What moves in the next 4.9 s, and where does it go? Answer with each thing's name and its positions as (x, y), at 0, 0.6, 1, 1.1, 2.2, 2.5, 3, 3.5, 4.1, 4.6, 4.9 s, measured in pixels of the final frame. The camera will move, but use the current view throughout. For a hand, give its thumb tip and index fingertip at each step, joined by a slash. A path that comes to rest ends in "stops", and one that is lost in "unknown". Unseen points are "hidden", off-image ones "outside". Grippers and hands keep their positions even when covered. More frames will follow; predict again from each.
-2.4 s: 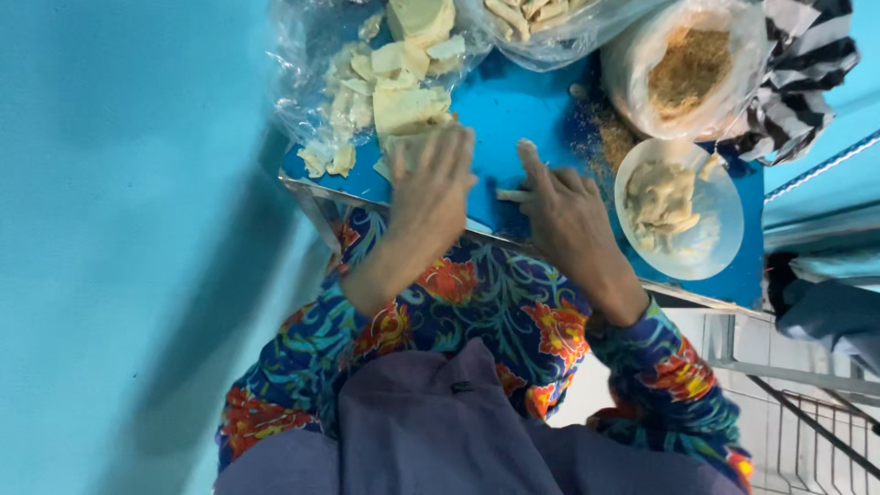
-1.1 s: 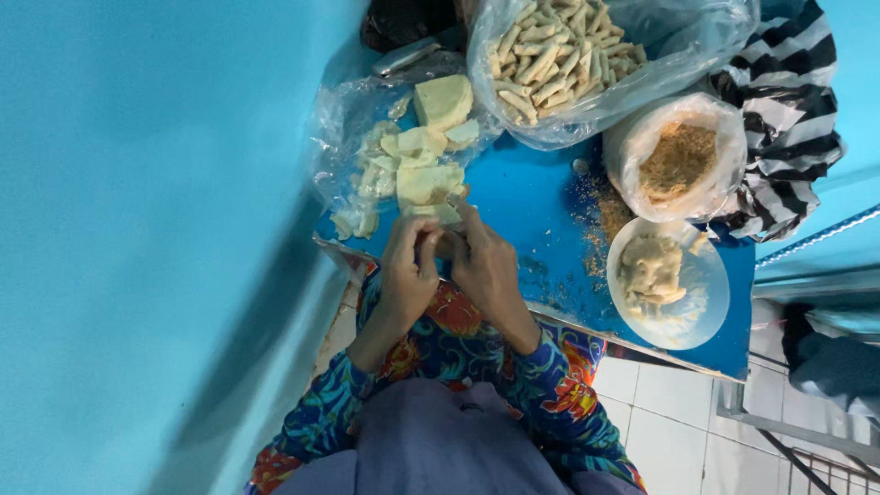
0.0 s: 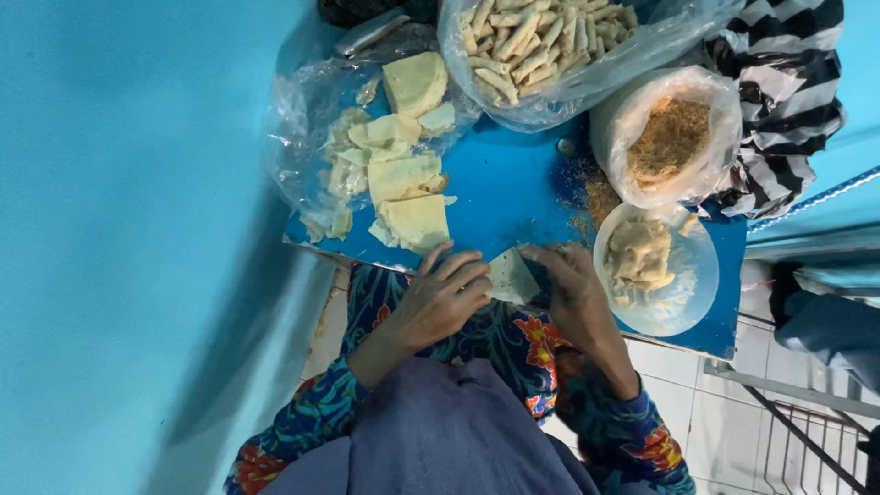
pale yellow pastry wrapper: (510, 278) (495, 261) (508, 268) (507, 266) (515, 280) (503, 261) (517, 265) (523, 254) (527, 247) (535, 245) (544, 244)
left hand: (488, 300)/(485, 288) (479, 282)/(476, 270) (491, 289)/(490, 276) (489, 288)/(487, 275) (498, 299)/(495, 291) (491, 285)/(488, 277) (498, 280)/(501, 275) (509, 281)/(514, 268) (515, 260)/(517, 260) (520, 262)/(525, 255) (540, 253)/(532, 255)
right hand: (557, 276)/(528, 250) (517, 265)/(508, 228) (557, 274)/(541, 252) (582, 254)/(563, 238) (533, 263)/(545, 249) (511, 296)/(504, 277) (539, 299)/(530, 277) (540, 291)/(529, 274) (532, 264)/(537, 226) (538, 269)/(543, 235) (547, 255)/(550, 218)

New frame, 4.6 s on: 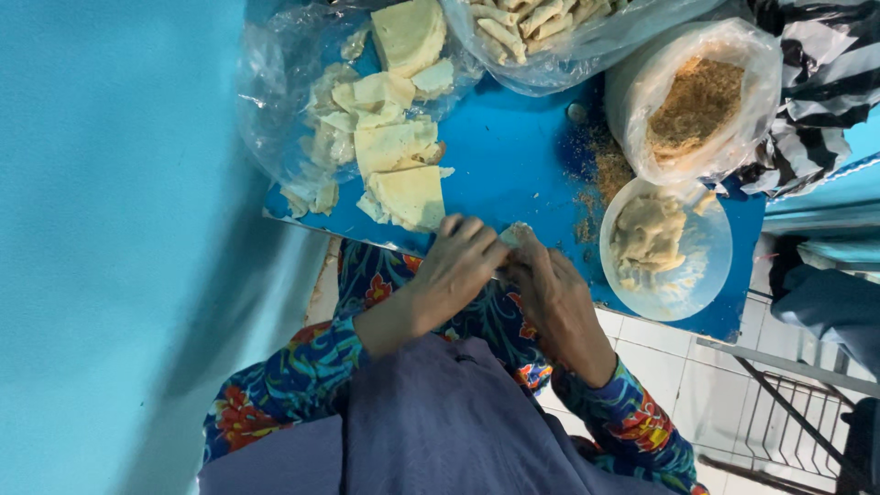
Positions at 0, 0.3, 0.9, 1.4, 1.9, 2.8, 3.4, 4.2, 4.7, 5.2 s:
pale yellow pastry wrapper: (510, 241) (522, 239) (534, 257) hidden hidden hidden hidden hidden hidden hidden
pale yellow pastry wrapper: (410, 195) (410, 195) (410, 195) (410, 195) (410, 195) (434, 186) (518, 230) (523, 231) (525, 236) (523, 239)
left hand: (493, 258)/(500, 249) (519, 248)/(509, 249) (518, 280)/(521, 264) (526, 263)/(525, 216) (420, 247)/(416, 231) (429, 247)/(433, 223) (506, 277)/(523, 266) (523, 273)/(531, 244) (522, 266)/(533, 259) (522, 270)/(528, 263)
right hand: (513, 270)/(520, 230) (526, 253)/(532, 206) (548, 278)/(553, 242) (535, 275)/(539, 223) (575, 173)/(610, 117) (465, 211)/(473, 165) (564, 269)/(576, 212) (561, 275)/(570, 231) (575, 236)/(584, 187) (570, 183)/(590, 126)

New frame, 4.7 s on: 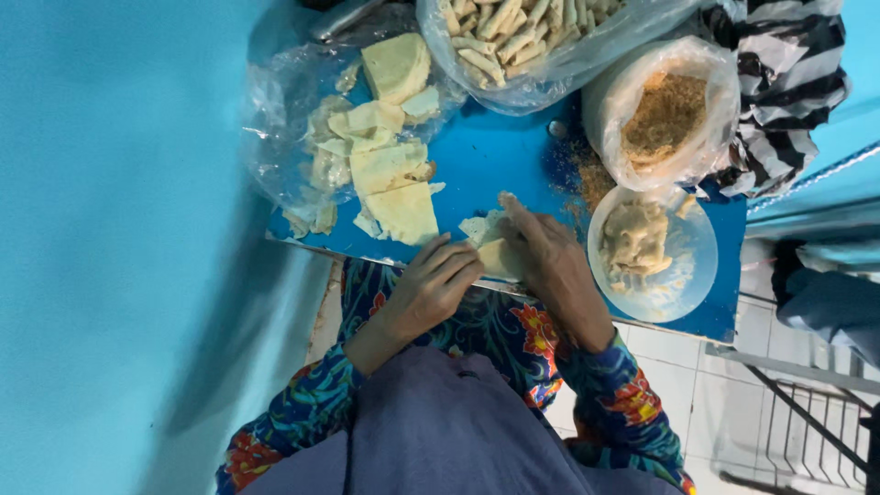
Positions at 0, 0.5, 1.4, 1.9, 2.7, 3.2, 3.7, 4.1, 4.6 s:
pale yellow pastry wrapper: (498, 252) (493, 258) (490, 245) (487, 243) (479, 243) stops
left hand: (471, 275)/(480, 267) (472, 279)/(477, 271) (464, 260)/(474, 248) (461, 257)/(468, 245) (447, 260)/(453, 250) stops
right hand: (519, 243)/(519, 195) (496, 190)/(503, 134) (611, 304)/(607, 264) (606, 294)/(598, 278) (502, 247)/(485, 213) (492, 255)/(459, 223) (488, 232)/(476, 189) (495, 265)/(457, 231) (554, 206)/(532, 187)

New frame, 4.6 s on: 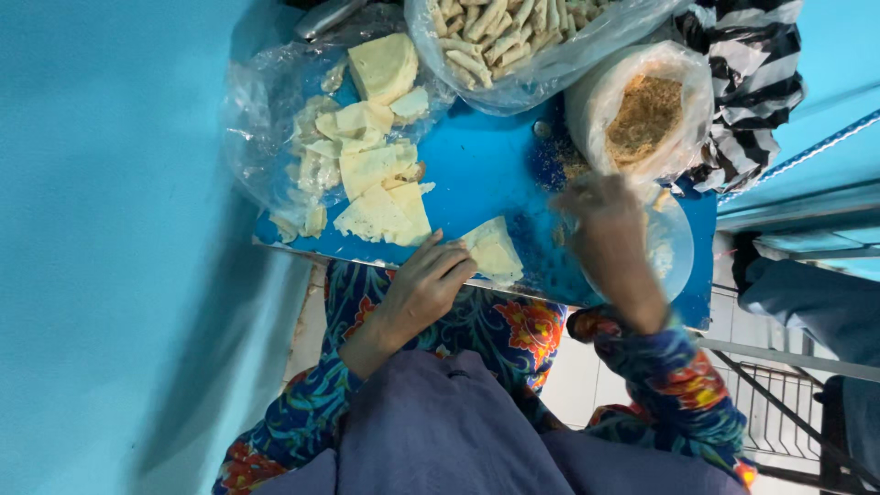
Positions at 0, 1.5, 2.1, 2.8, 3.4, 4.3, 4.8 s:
pale yellow pastry wrapper: (491, 252) (487, 235) (492, 234) (494, 223) (505, 224) (500, 225) (499, 220)
left hand: (466, 272)/(472, 265) (465, 265)/(467, 258) (477, 278)/(489, 258) (482, 255)/(493, 243) (488, 245)/(489, 251) (483, 256)/(487, 244) (479, 250)/(484, 218)
right hand: (576, 222)/(554, 203) (523, 278)/(510, 249) (520, 268)/(513, 251) (508, 249)/(505, 209) (517, 255)/(516, 208) (524, 255)/(514, 221) (525, 253)/(517, 222)

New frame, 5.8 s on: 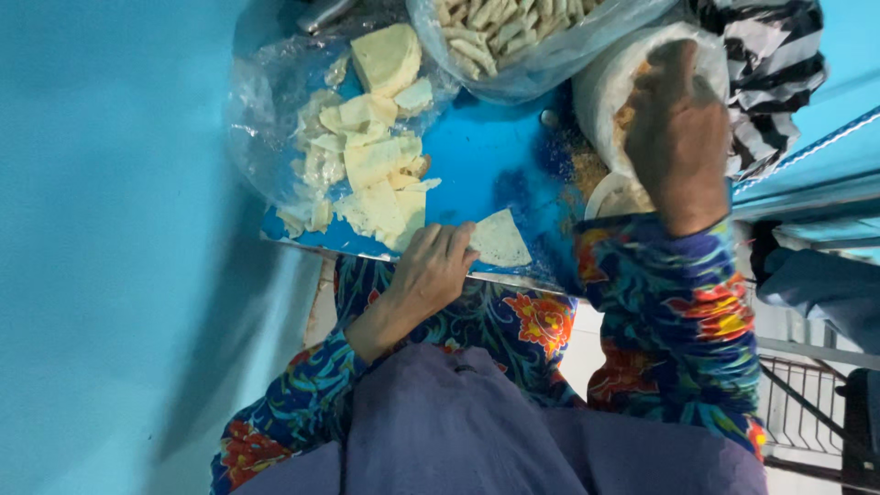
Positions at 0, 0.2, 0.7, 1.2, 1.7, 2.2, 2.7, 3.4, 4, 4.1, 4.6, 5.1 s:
pale yellow pastry wrapper: (499, 241) (495, 241) (487, 239) (479, 224) (493, 223) (489, 214) (496, 207) (505, 205) (511, 222) (512, 223) (512, 207) hidden
pale yellow pastry wrapper: (373, 210) (373, 210) (373, 210) (373, 210) (373, 210) (373, 210) (373, 210) (373, 210) (373, 210) (373, 210) (363, 195) (352, 177)
left hand: (477, 255)/(471, 226) (471, 254)/(465, 226) (461, 242)/(447, 220) (447, 230)/(442, 224) (469, 234)/(475, 224) (459, 246)/(477, 231) (476, 226)/(490, 213) (494, 215)/(488, 208) (485, 251)/(492, 233) (486, 254)/(489, 228) (420, 207)/(419, 176) (374, 193)/(371, 184)
right hand: (645, 93)/(669, 55) (655, 125)/(677, 61) (637, 103)/(655, 92) (503, 262)/(492, 234) (519, 236)/(527, 208) (506, 239)/(503, 210) (501, 225)/(507, 190) (514, 213)/(519, 181) (529, 244)/(525, 214) (527, 247)/(526, 216) (521, 204)/(522, 154) (483, 207)/(494, 141)

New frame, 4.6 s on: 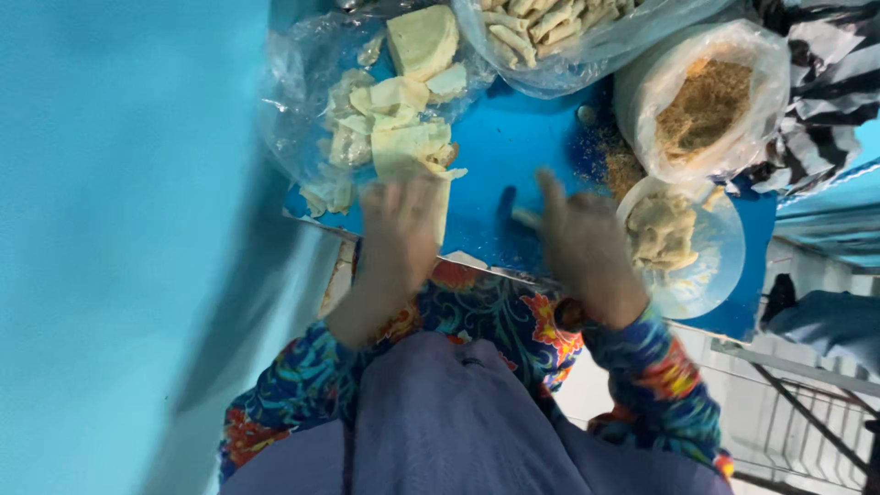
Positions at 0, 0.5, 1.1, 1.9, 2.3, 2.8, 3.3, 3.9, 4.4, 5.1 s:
pale yellow pastry wrapper: (382, 184) (375, 170) (536, 218) (523, 241) (521, 242) stops
left hand: (436, 210)/(438, 179) (391, 195)/(389, 186) (537, 234)/(542, 215) (506, 272)/(510, 249) (496, 273)/(503, 247) (502, 270)/(509, 243) (497, 271)/(505, 246) (492, 270)/(499, 245) (489, 273)/(494, 250) (479, 268)/(481, 249)
right hand: (536, 215)/(542, 165) (498, 217)/(514, 153) (565, 246)/(599, 193) (575, 245)/(559, 221) (630, 300)/(637, 248) (669, 314)/(667, 274) (635, 303)/(636, 276) (546, 236)/(540, 224) (542, 268)/(527, 249) (667, 88)/(690, 55)

